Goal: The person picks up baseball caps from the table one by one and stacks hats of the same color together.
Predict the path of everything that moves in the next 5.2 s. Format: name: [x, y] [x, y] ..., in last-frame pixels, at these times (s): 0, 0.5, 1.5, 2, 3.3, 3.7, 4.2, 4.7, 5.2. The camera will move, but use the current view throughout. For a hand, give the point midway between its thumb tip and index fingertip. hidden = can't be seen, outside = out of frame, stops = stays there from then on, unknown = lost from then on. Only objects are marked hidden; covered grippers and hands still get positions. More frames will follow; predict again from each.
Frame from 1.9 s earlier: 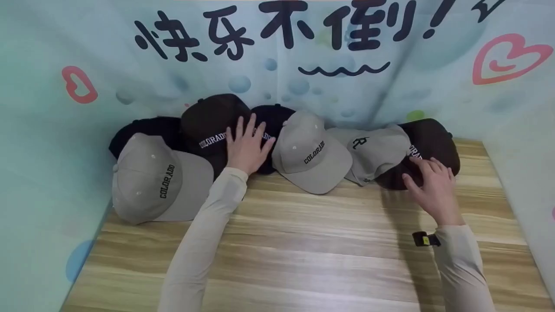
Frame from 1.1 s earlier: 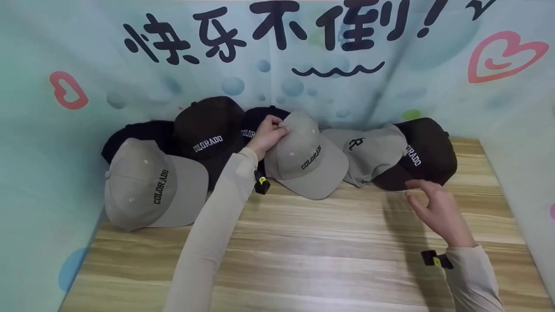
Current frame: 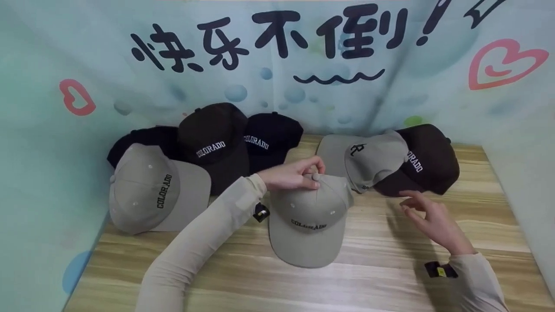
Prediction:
gray cap with R logo: [362, 159] [362, 159] [358, 157] [363, 154] [408, 174] [404, 204] [388, 241] [323, 250] [309, 230]
left hand: [320, 174] [318, 173] [274, 176] [252, 185] [234, 190] [235, 193] [234, 195] [235, 196] [238, 200]
right hand: [399, 195] [396, 185] [393, 143] [399, 125] [408, 133] [404, 169] [390, 208] [334, 208] [308, 172]

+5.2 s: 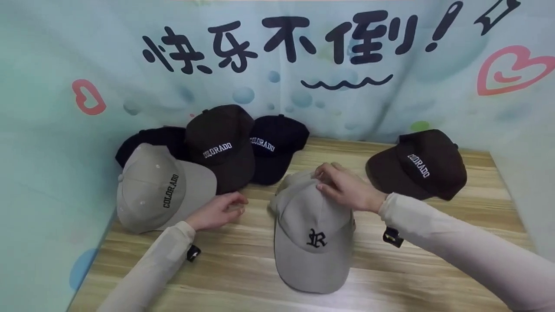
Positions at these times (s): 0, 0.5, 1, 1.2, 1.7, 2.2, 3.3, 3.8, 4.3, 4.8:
gray COLORADO cap: [290, 184] [290, 184] [295, 184] [301, 182] [311, 176] stops
gray cap with R logo: [314, 234] [313, 236] [324, 232] [331, 230] [333, 230] stops
gray COLORADO cap: [162, 189] [162, 189] [162, 189] [162, 189] [163, 190] [166, 194] [215, 187] [286, 225] [337, 248] [338, 234]
left hand: [244, 202] [242, 199] [210, 182] [188, 171] [135, 160] [130, 165] [195, 164] [273, 196] [339, 214] [361, 186]
right hand: [313, 175] [304, 210] [318, 205] [324, 204] [328, 204] [335, 206] [358, 200] [368, 202] [388, 195] [380, 206]

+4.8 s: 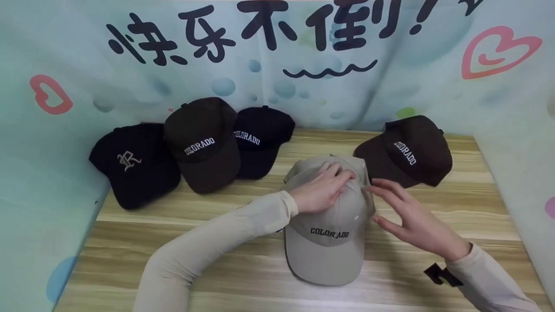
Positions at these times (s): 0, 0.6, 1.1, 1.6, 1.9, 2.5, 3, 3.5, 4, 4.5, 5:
gray COLORADO cap: [321, 162] [321, 162] [330, 159] [332, 157] [328, 157] [344, 157] [361, 159] stops
gray cap with R logo: [305, 176] [305, 176] [336, 167] [331, 163] [323, 167] [342, 168] [362, 170] stops
gray COLORADO cap: [327, 227] [325, 229] [332, 225] [333, 226] [332, 226] [349, 226] [365, 228] stops
brown COLORADO cap: [405, 153] [405, 153] [405, 153] [405, 153] [405, 152] [438, 144] [461, 123] [424, 105] [366, 103] [283, 176] [281, 219]
left hand: [348, 178] [333, 217] [339, 212] [321, 215] [309, 219] [326, 216] [344, 213] [282, 182] [225, 166] [202, 158] [205, 158]
right hand: [368, 197] [359, 200] [384, 180] [430, 137] [437, 129] [456, 102] [479, 88] [444, 68] [385, 71] [302, 138] [293, 167]

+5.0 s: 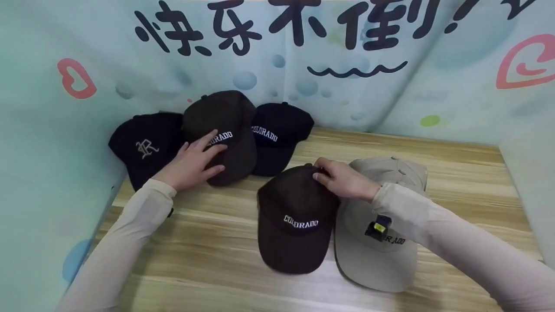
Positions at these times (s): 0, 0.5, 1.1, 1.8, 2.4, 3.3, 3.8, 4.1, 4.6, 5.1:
brown COLORADO cap: [297, 218] [292, 203] [286, 202] [310, 155] stops
brown COLORADO cap: [220, 137] [221, 137] [222, 138] [227, 143] [229, 143] [293, 206] [295, 220] [293, 221] [294, 217] [296, 215]
left hand: [223, 152] [222, 126] [222, 102] [222, 101] [233, 104] [309, 178] [312, 164] [301, 165] [289, 188] [293, 187]
right hand: [311, 168] [300, 150] [311, 188] [312, 184] [323, 190] [349, 177] [340, 185] [314, 205] [294, 195] [296, 193]

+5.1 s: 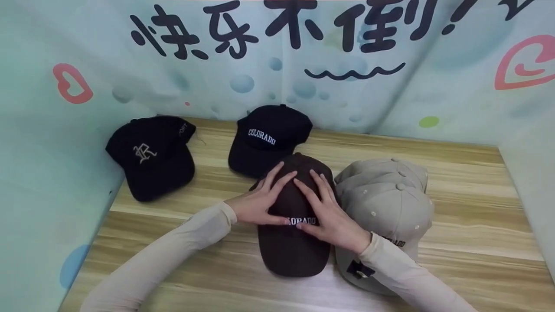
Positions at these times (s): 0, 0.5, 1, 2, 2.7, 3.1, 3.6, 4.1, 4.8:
navy COLORADO cap: [269, 139] [269, 139] [269, 139] [239, 147] [212, 151] [198, 198] [218, 201] [223, 192] [221, 187]
left hand: [291, 190] [280, 184] [264, 139] [248, 118] [222, 124] [210, 168] [234, 173] [236, 163] [231, 144]
right hand: [295, 197] [294, 195] [322, 181] [323, 190] [327, 190] [327, 191] [327, 193] stops

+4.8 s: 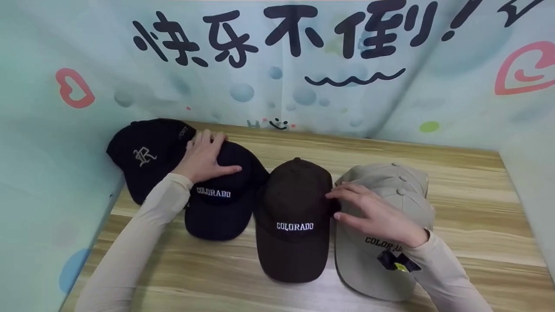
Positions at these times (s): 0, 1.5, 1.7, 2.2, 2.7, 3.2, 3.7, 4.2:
navy cap with R logo: [147, 158] [154, 159] [154, 160] [154, 160] [153, 158] [146, 155] [139, 179] [155, 189]
left hand: [232, 148] [154, 127] [154, 126] [144, 123] [143, 120] [130, 121] [120, 140] [135, 157]
right hand: [329, 200] [326, 202] [325, 203] [322, 204] [323, 199] [326, 184] [298, 219] [235, 235]

